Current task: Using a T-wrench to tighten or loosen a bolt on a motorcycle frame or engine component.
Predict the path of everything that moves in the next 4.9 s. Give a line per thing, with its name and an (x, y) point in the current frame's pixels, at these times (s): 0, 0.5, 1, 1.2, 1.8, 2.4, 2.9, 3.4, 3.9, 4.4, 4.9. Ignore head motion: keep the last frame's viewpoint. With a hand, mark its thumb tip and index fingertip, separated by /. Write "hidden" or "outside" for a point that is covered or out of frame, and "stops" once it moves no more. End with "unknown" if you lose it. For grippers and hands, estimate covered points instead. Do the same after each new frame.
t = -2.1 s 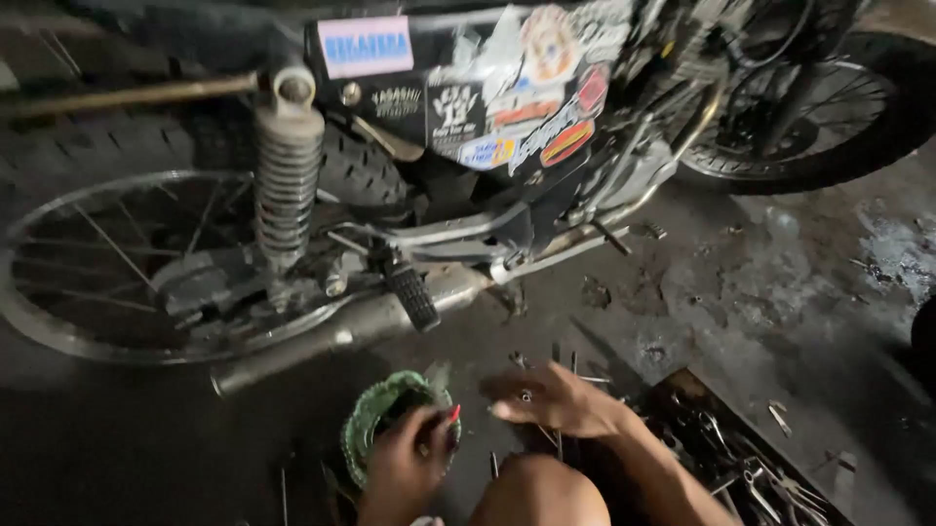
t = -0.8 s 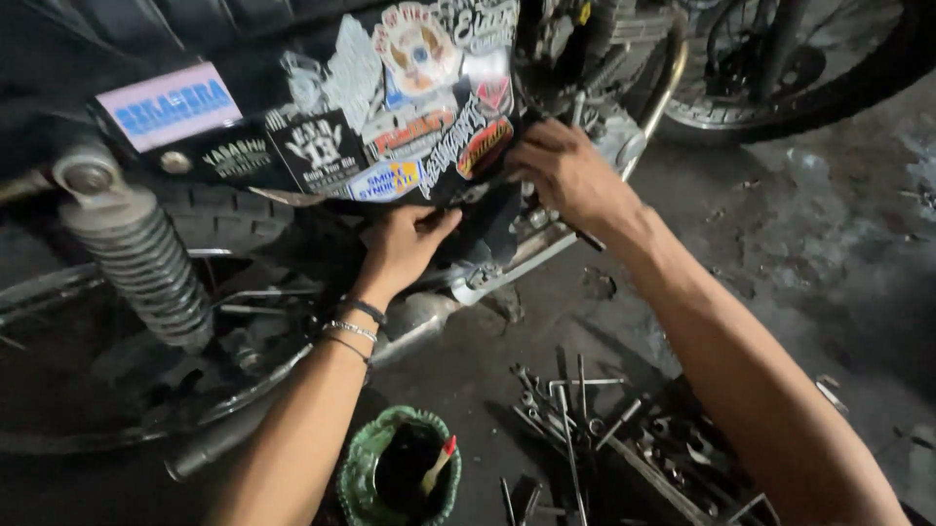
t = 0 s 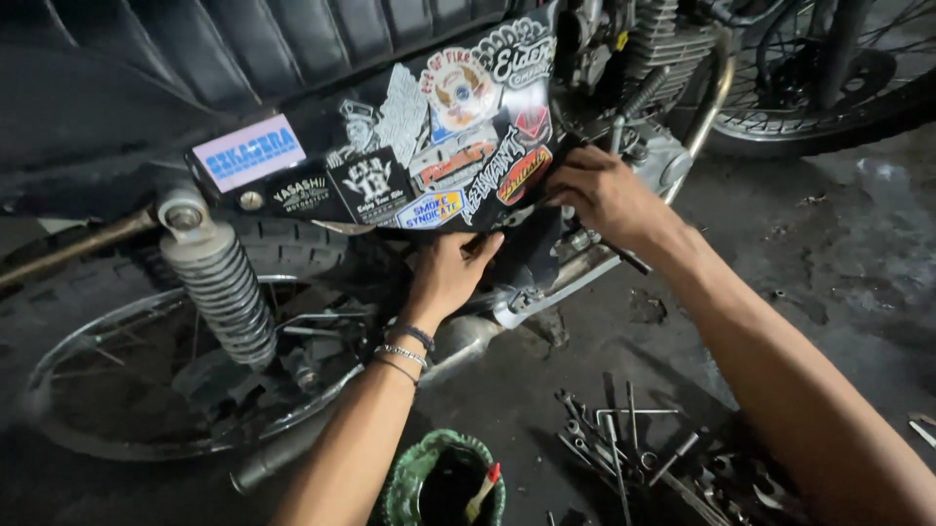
steel open-end wrench: (535, 209) (539, 213) (539, 215) (539, 217) (507, 262) (548, 254) (542, 208) (534, 205) (523, 205) (527, 203) (521, 293)
left hand: (507, 236)/(491, 260) (506, 238)/(496, 262) (507, 240)/(498, 270) (507, 240)/(496, 271) (519, 243)/(498, 269) (481, 219)/(499, 266) (503, 235)/(486, 267) (495, 232)/(485, 257) (496, 233)/(485, 270) (506, 239)/(487, 265) (514, 243)/(489, 265)
right hand: (543, 201)/(549, 192) (544, 209)/(543, 195) (547, 206)/(544, 195) (547, 217)/(548, 202) (504, 270)/(496, 288) (568, 272)/(556, 259) (549, 202)/(561, 199) (540, 195)/(554, 191) (519, 191)/(529, 183) (527, 202)/(538, 189) (521, 302)/(524, 309)

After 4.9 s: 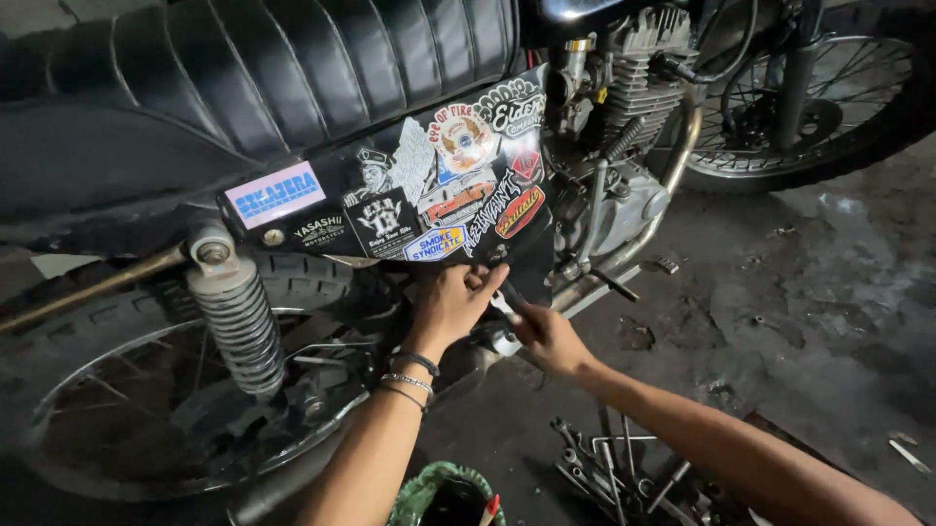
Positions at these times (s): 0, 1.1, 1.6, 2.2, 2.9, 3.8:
steel open-end wrench: (515, 319) (524, 238) (518, 240) (528, 265) (536, 280) (523, 258)
left hand: (509, 271)/(485, 292) (500, 269)/(484, 290) (496, 267)/(486, 281) (498, 273)/(489, 298) (478, 265)/(493, 290) (475, 269)/(480, 289)
right hand: (515, 327)/(518, 334) (546, 227)/(544, 223) (528, 236)/(534, 226) (527, 275)/(538, 279) (500, 308)/(521, 305) (500, 255)/(508, 292)

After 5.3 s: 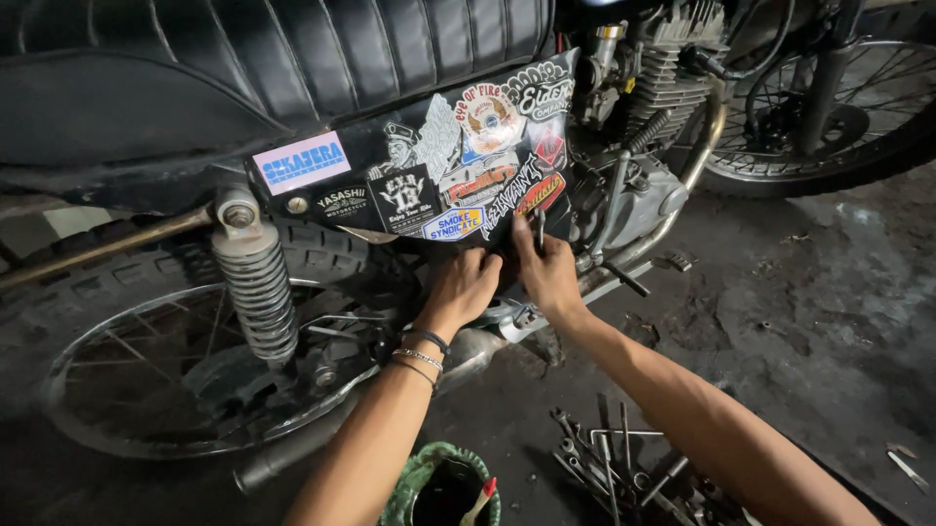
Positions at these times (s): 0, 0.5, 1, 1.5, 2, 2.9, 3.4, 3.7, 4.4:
steel open-end wrench: (540, 234) (525, 247) (562, 233) (562, 227) (563, 221) (558, 221) stops
left hand: (497, 260)/(495, 278) (491, 257)/(486, 274) (492, 259)/(493, 271) (501, 261)/(497, 272) (505, 254)/(501, 273) (516, 249)/(506, 275) (512, 256)/(504, 282) (510, 257)/(502, 283) (517, 251)/(499, 284)
right hand: (513, 226)/(519, 270) (521, 254)/(527, 230) (506, 252)/(525, 235) (585, 202)/(578, 250) (580, 220)/(565, 210) (575, 227)/(570, 223) (582, 208)/(575, 201) (576, 209)/(577, 208) (573, 205)/(574, 206)

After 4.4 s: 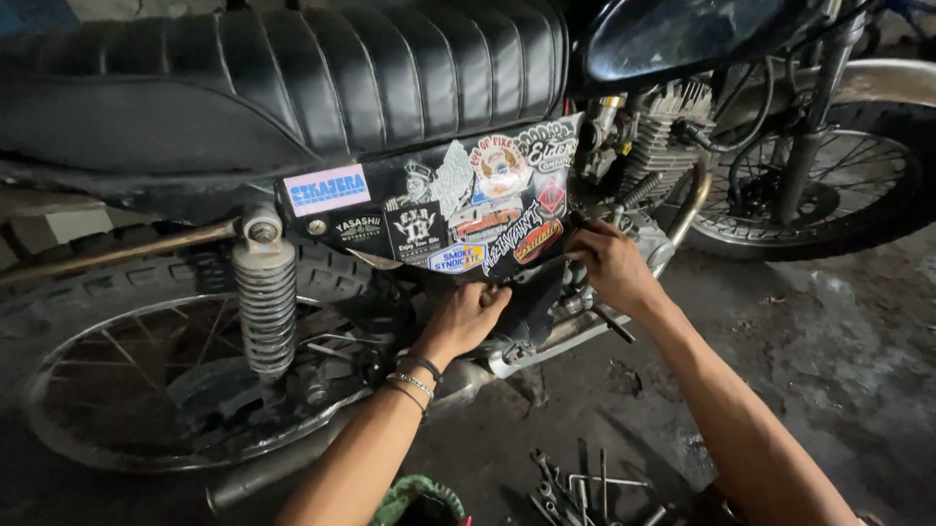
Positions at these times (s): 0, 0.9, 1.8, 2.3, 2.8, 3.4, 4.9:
steel open-end wrench: (550, 264) (551, 266) (551, 260) (555, 278) (513, 314) (560, 263) (554, 257)
left hand: (515, 290)/(494, 319) (516, 285)/(492, 319) (518, 292)/(496, 323) (512, 291)/(492, 320) (510, 277)/(490, 318) (500, 267)/(491, 319) (516, 291)/(494, 307)
right hand: (569, 251)/(570, 252) (567, 257)/(568, 254) (568, 247)/(568, 246) (569, 273)/(574, 271) (507, 326)/(498, 349) (604, 250)/(590, 248) (576, 240)/(572, 241)

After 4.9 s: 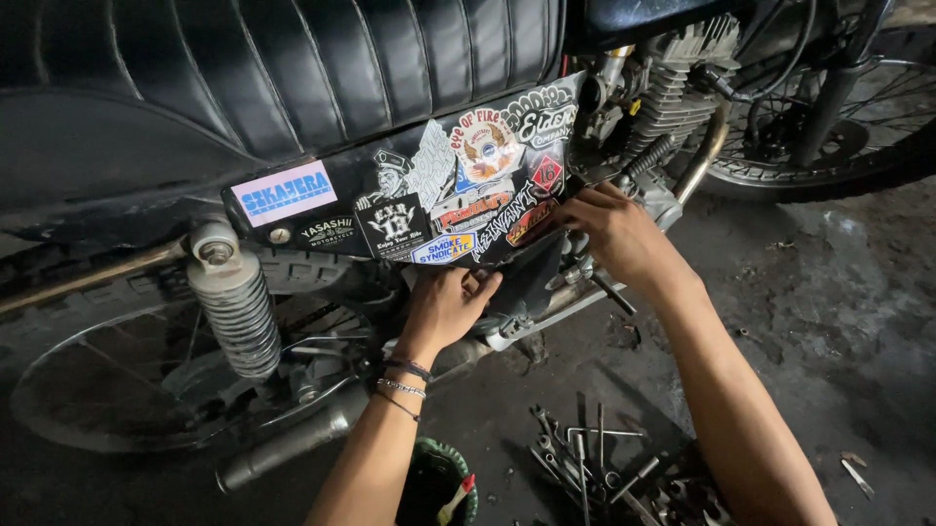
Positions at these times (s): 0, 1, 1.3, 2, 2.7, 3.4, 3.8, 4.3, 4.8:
steel open-end wrench: (541, 241) (508, 293) (513, 296) (515, 294) (508, 303) (530, 293) (529, 290) (521, 290) (518, 297)
left hand: (502, 279)/(481, 292) (495, 262)/(470, 309) (483, 255)/(484, 308) (504, 283)/(504, 297) (497, 279)/(525, 275) (518, 276)/(524, 282) (517, 270)/(521, 286) (540, 290)/(543, 279) (516, 278)/(524, 284)
right hand: (565, 222)/(561, 223) (510, 316)/(509, 330) (517, 318)/(514, 330) (509, 311)/(503, 327) (517, 305)/(511, 325) (537, 307)/(537, 306) (540, 299)/(542, 309) (522, 298)/(526, 324) (527, 302)/(519, 324)

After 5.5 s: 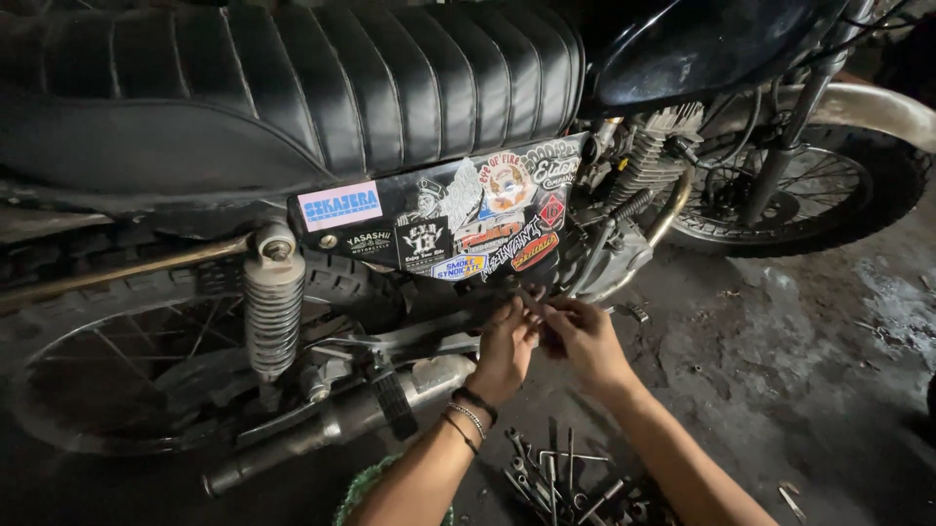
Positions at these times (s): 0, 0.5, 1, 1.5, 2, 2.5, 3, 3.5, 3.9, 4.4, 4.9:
steel open-end wrench: (535, 305) (531, 326) (603, 294) (626, 318) (621, 318) (619, 318) (614, 320) (610, 320) (606, 320) (607, 334) (597, 328)
left hand: (527, 289)/(537, 288) (533, 290)/(531, 299) (511, 295)/(515, 286) (514, 279)/(520, 279) (514, 282)/(521, 289) (517, 277)/(529, 284) (516, 279)/(525, 282) (518, 278)/(527, 279) (516, 276)/(524, 281) (524, 282)/(525, 284) (511, 283)/(519, 295)
right hand: (543, 308)/(542, 312) (541, 312)/(537, 315) (606, 299)/(610, 297) (622, 272)/(628, 307) (613, 276)/(622, 314) (611, 279)/(618, 312) (608, 282)/(613, 314) (604, 282)/(617, 322) (600, 287)/(612, 322) (601, 298)/(605, 327) (581, 305)/(583, 323)

